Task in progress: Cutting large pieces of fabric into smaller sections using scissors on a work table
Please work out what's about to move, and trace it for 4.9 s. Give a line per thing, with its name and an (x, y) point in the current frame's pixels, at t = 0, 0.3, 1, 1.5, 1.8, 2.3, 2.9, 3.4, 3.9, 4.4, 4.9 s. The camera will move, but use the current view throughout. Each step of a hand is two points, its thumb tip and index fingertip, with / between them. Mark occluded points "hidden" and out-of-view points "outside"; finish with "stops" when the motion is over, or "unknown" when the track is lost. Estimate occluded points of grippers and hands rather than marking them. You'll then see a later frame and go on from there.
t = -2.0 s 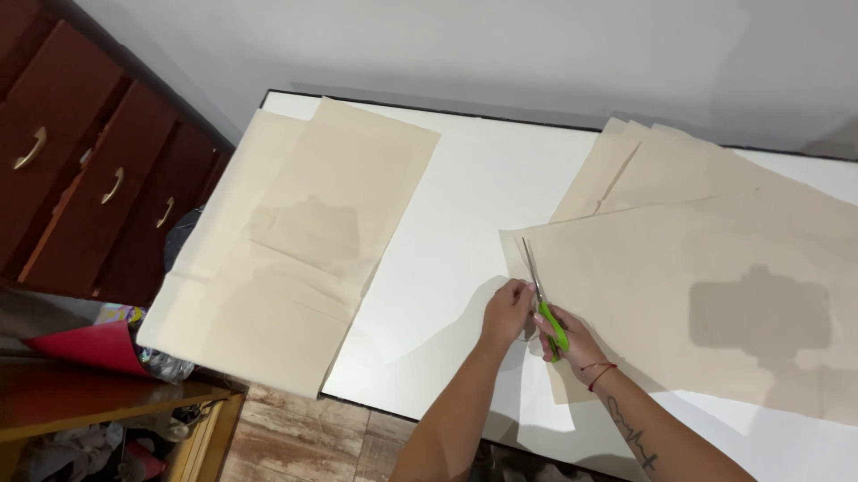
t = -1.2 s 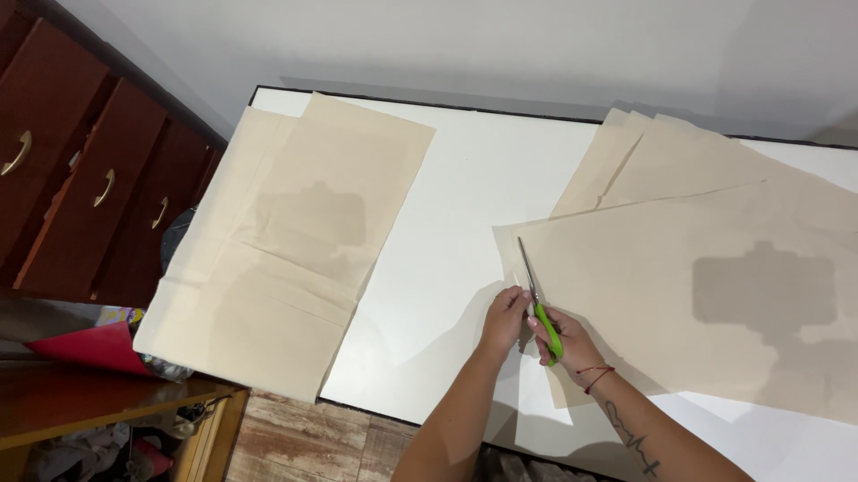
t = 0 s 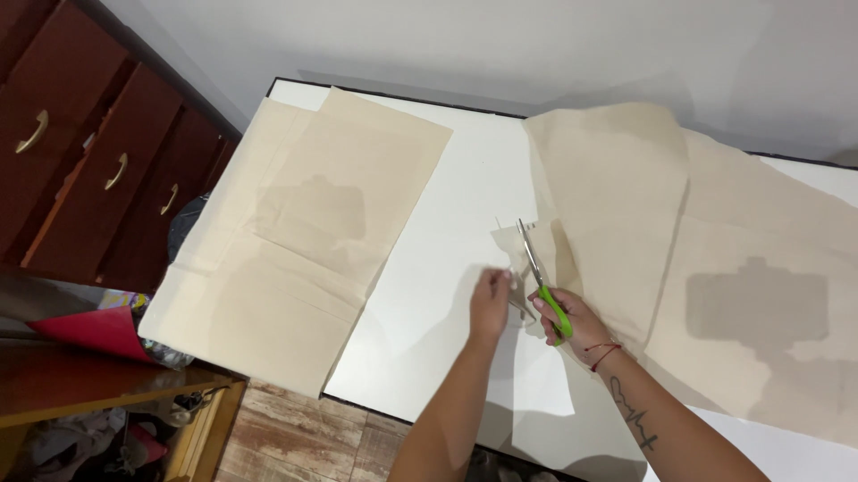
green-handled scissors: (542, 285) (536, 287) (524, 278) (546, 282) (613, 300) (633, 332) (682, 203) (650, 164) (784, 185) outside (634, 320)
beige fabric rectangle: (617, 241) (605, 242) (596, 236) (591, 237) (591, 237) (591, 237) (584, 247) (578, 237) (640, 244) (762, 325) (760, 313)
thin beige fabric scrap: (520, 288) (513, 279) (506, 288) (476, 270) (455, 356) hidden hidden hidden hidden hidden hidden
left hand: (506, 271)/(507, 273) (511, 246)/(516, 251) (500, 245)/(509, 258) (449, 259)/(459, 264) (466, 368)/(476, 376) (536, 404)/(536, 400) (605, 361)/(604, 329) (626, 348)/(622, 334) (611, 352)/(630, 342) (618, 345)/(650, 345) (530, 391)/(552, 377)
right hand: (532, 299)/(532, 302) (529, 302)/(526, 302) (517, 294)/(520, 301) (547, 293)/(530, 292) (604, 316)/(597, 295) (621, 343)/(608, 334) (664, 229)/(674, 214) (641, 192)/(660, 170) (748, 202)/(786, 196) outside (652, 352)/(651, 316)

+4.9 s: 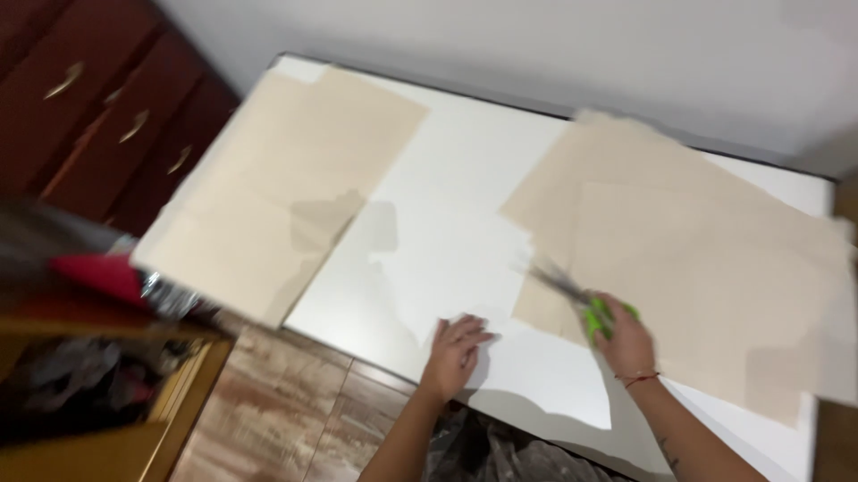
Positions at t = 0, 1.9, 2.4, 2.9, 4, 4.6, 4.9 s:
green-handled scissors: (579, 296) (553, 158) (641, 273) (753, 419) (484, 382) (489, 360) (490, 362)
long beige fabric panel: (302, 187) (383, 215) (517, 257) (529, 265) (513, 264) stops
left hand: (473, 348)/(492, 336) (252, 361)/(262, 363) (323, 287)/(308, 282) (287, 269)/(262, 266) (458, 297)/(456, 264) stops
right hand: (593, 327)/(595, 293) (521, 145)/(533, 149) unknown

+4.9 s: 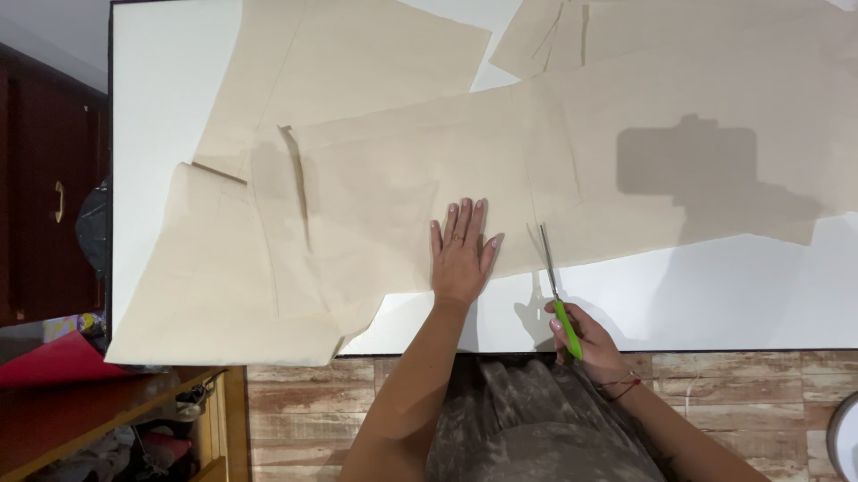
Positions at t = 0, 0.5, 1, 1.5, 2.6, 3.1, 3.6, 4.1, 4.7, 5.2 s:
green-handled scissors: (556, 297) (560, 295) (551, 275) (553, 266) (541, 226) (541, 227) (529, 193) (536, 189) (530, 168) (535, 133)
right hand: (551, 317)/(544, 313) (556, 309)/(545, 308) (546, 294)/(541, 292) (548, 282)/(538, 281) (532, 236)/(530, 241) (531, 239)/(532, 241) (516, 206)/(520, 217) (523, 204)/(530, 205) (517, 183)/(523, 189) (530, 151)/(532, 159)

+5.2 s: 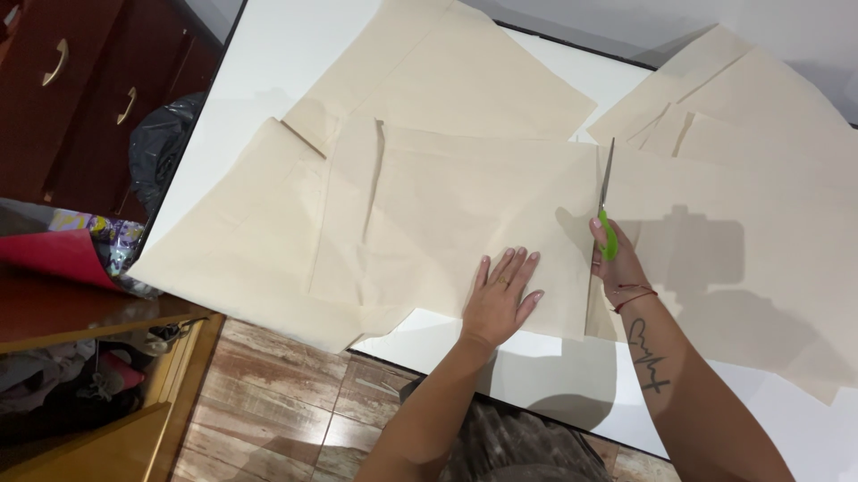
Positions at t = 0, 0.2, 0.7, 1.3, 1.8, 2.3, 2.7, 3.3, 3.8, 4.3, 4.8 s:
green-handled scissors: (603, 206) (602, 207) (599, 208) (600, 189) (657, 186) (780, 197) (631, 255) (591, 305) (505, 376) (470, 338) (467, 328)
long beige fabric panel: (570, 237) (570, 237) (570, 237) (570, 237) (516, 222) (606, 226) (619, 231) (607, 234) (603, 231) (593, 236) (593, 235)
left hand: (540, 293)/(538, 254) (541, 293)/(538, 255) (540, 294)/(537, 255) (540, 293)/(537, 254) (526, 319)/(538, 292) (480, 268)/(486, 250) (548, 224)/(546, 186) (457, 263)/(459, 238) (468, 292)/(454, 299) (460, 298)/(460, 302) (463, 302)/(464, 303)
right hand: (594, 221)/(590, 228) (593, 222)/(591, 229) (590, 221)/(589, 227) (583, 199)/(585, 203) (634, 227)/(652, 202) (751, 225)/(777, 208) (644, 283)/(640, 248) (589, 339)/(582, 316) (514, 394)/(491, 388) (464, 357)/(455, 353) (457, 346)/(452, 343)

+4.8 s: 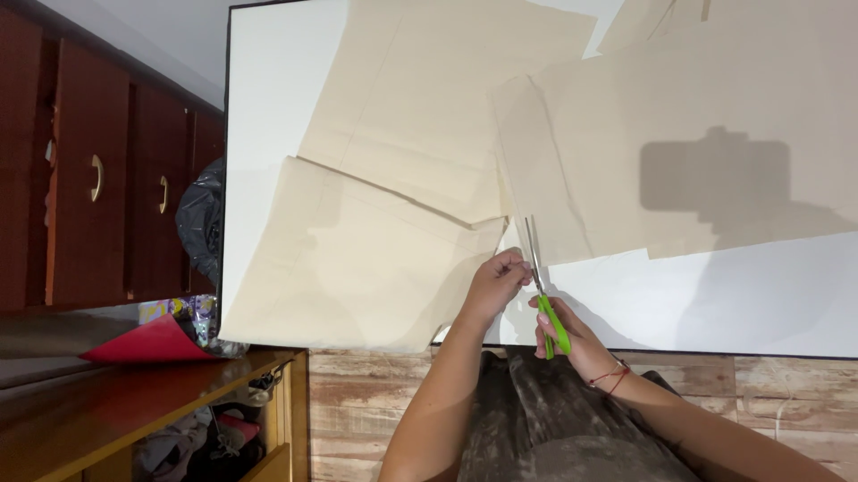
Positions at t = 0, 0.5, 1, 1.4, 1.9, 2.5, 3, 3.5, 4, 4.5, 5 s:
green-handled scissors: (542, 291) (541, 295) (542, 274) (542, 275) (540, 252) (539, 246) (535, 231) (531, 205) (525, 203) (517, 183) (501, 180)
long beige fabric panel: (641, 155) (642, 154) (641, 160) (640, 158) (643, 157) (642, 156) (641, 155) (649, 151) (648, 149) (647, 150) (608, 107)
left hand: (528, 267)/(529, 268) (531, 268)/(533, 270) (536, 271)/(536, 273) (535, 273)/(535, 276) (537, 278)/(537, 280) (538, 281)/(538, 283) (539, 282)/(538, 284) (538, 283)/(539, 285) (538, 286)/(537, 288) (538, 287)/(537, 290) (532, 287)/(531, 293)
right hand: (538, 311)/(531, 310) (534, 319)/(531, 319) (537, 290)/(529, 291) (534, 293)/(530, 294) (535, 269)/(531, 277) (532, 263)/(534, 278) (530, 248)/(532, 259) (525, 216)/(523, 231) (521, 220)/(526, 234) (514, 194)/(517, 209) (501, 199)/(505, 209)

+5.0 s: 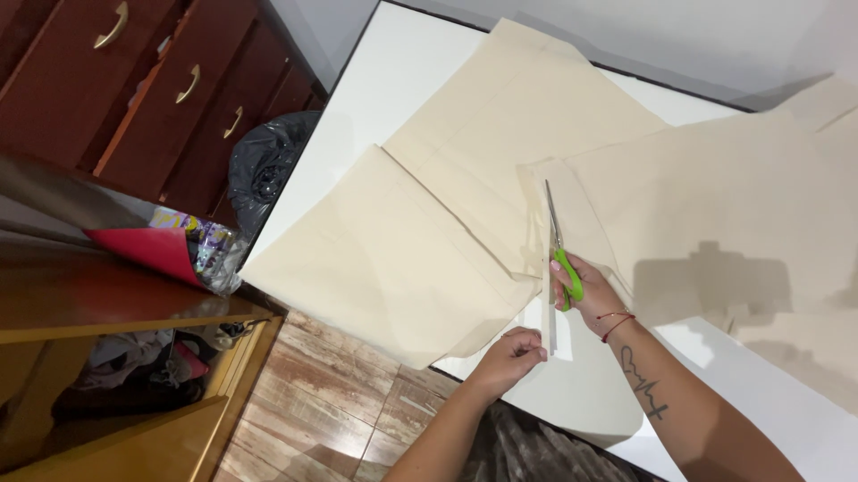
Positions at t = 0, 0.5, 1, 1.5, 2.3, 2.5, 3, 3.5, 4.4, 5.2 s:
green-handled scissors: (558, 246) (579, 314) outside (854, 234) outside (812, 368) (635, 341) (599, 359) (576, 328) (562, 320)
long beige fabric panel: (677, 225) (682, 217) (684, 221) (679, 219) (754, 336) (757, 332) (729, 321) (722, 327) (709, 323) (705, 322)
left hand: (545, 354)/(542, 358) (521, 234)/(504, 224) (525, 230)/(521, 241) (514, 222)/(517, 229) (564, 300)/(569, 301) (570, 300)/(568, 300) (566, 278)/(566, 286) (554, 313)/(558, 326) (557, 342)/(564, 351) (548, 339)/(553, 350)
right hand: (551, 263)/(549, 273) (590, 333)/(577, 327) (821, 252)/outside (810, 251)/outside outside (790, 363)/(790, 332) (650, 362)/(622, 354) (616, 378)/(588, 379) (581, 344)/(569, 352) (563, 343)/(553, 343)

